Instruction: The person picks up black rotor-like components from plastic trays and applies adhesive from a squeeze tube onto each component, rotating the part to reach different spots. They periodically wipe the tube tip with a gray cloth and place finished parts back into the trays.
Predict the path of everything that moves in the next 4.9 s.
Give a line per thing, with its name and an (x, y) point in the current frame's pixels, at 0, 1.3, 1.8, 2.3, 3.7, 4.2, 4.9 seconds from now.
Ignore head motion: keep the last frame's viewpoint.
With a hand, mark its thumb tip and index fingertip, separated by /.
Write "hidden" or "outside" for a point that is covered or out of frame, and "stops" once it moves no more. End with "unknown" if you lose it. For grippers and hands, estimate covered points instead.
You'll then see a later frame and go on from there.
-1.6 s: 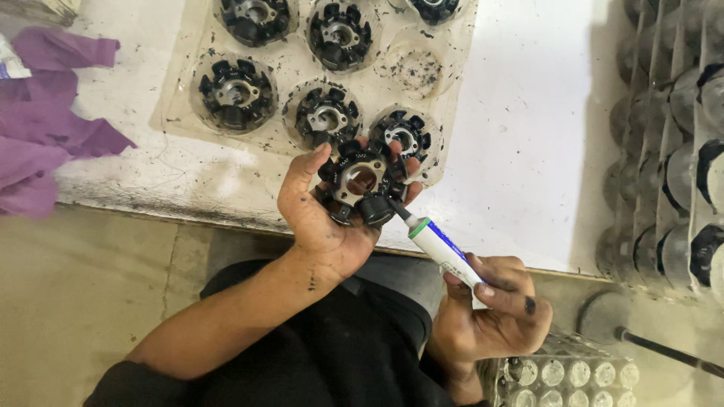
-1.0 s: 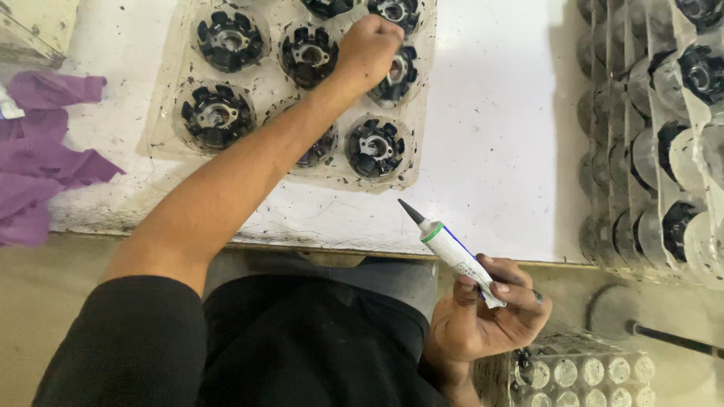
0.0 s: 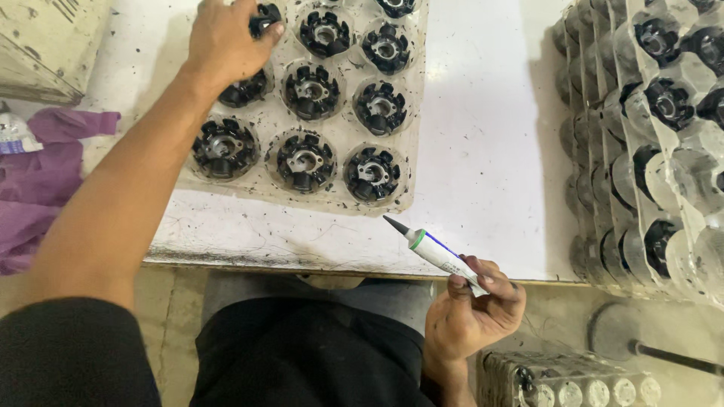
white and blue adhesive tube: (440, 256) (397, 283) (400, 285) (421, 269) (445, 255) (449, 262) (446, 250)
black rotor with metal hub: hidden (309, 213) (315, 211) (313, 207) (276, 75) (253, 18) (253, 18)
right hand: (457, 273)/(484, 281) (408, 309)/(446, 332) (413, 311)/(446, 335) (434, 296)/(478, 320) (467, 273)/(497, 289) (469, 282)/(490, 291) (465, 258)/(473, 249)

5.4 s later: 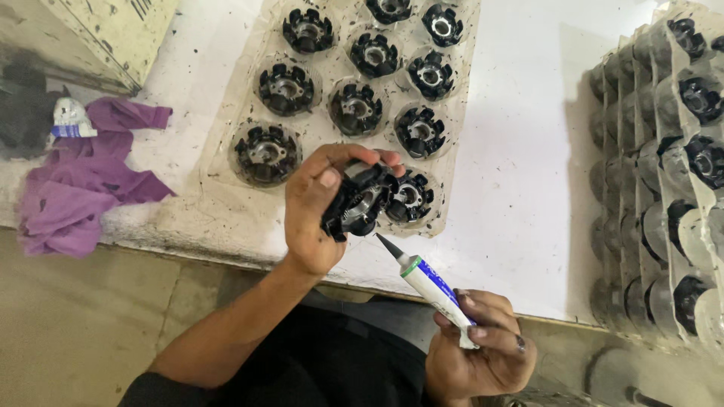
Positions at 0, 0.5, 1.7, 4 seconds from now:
black rotor with metal hub: (360, 202) (365, 224) (353, 213) hidden
left hand: (326, 172)/(369, 162) (349, 217)/(383, 197) (313, 187)/(354, 172) outside
right hand: (446, 303)/(480, 330) (430, 312)/(468, 340) (442, 308)/(491, 340) (437, 299)/(458, 309)

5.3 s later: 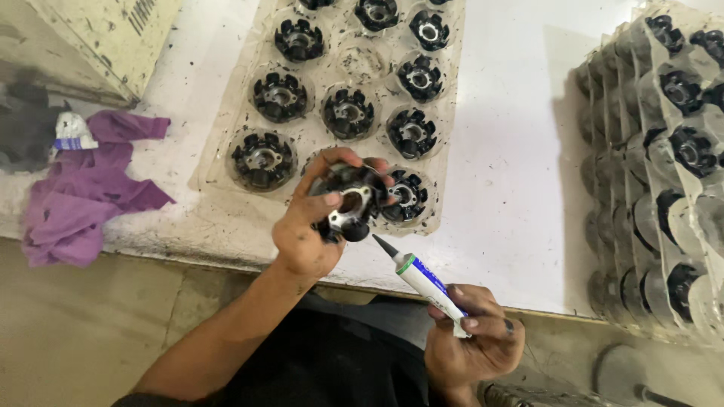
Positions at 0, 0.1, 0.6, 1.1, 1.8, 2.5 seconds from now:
white and blue adhesive tube: (425, 284) (428, 291) (422, 309) (425, 305) (431, 293) (435, 289)
black rotor with metal hub: (350, 203) (356, 215) (361, 220) (359, 220) (359, 225) (353, 216)
left hand: (332, 197)/(355, 162) (352, 211)/(374, 181) (371, 234)/(388, 209) (363, 220)/(380, 203) (327, 206)/(362, 192) (319, 193)/(356, 187)
right hand: (445, 298)/(475, 320) (437, 308)/(475, 333) (430, 331)/(474, 358) (434, 325)/(473, 353) (444, 306)/(484, 338) (449, 303)/(516, 314)

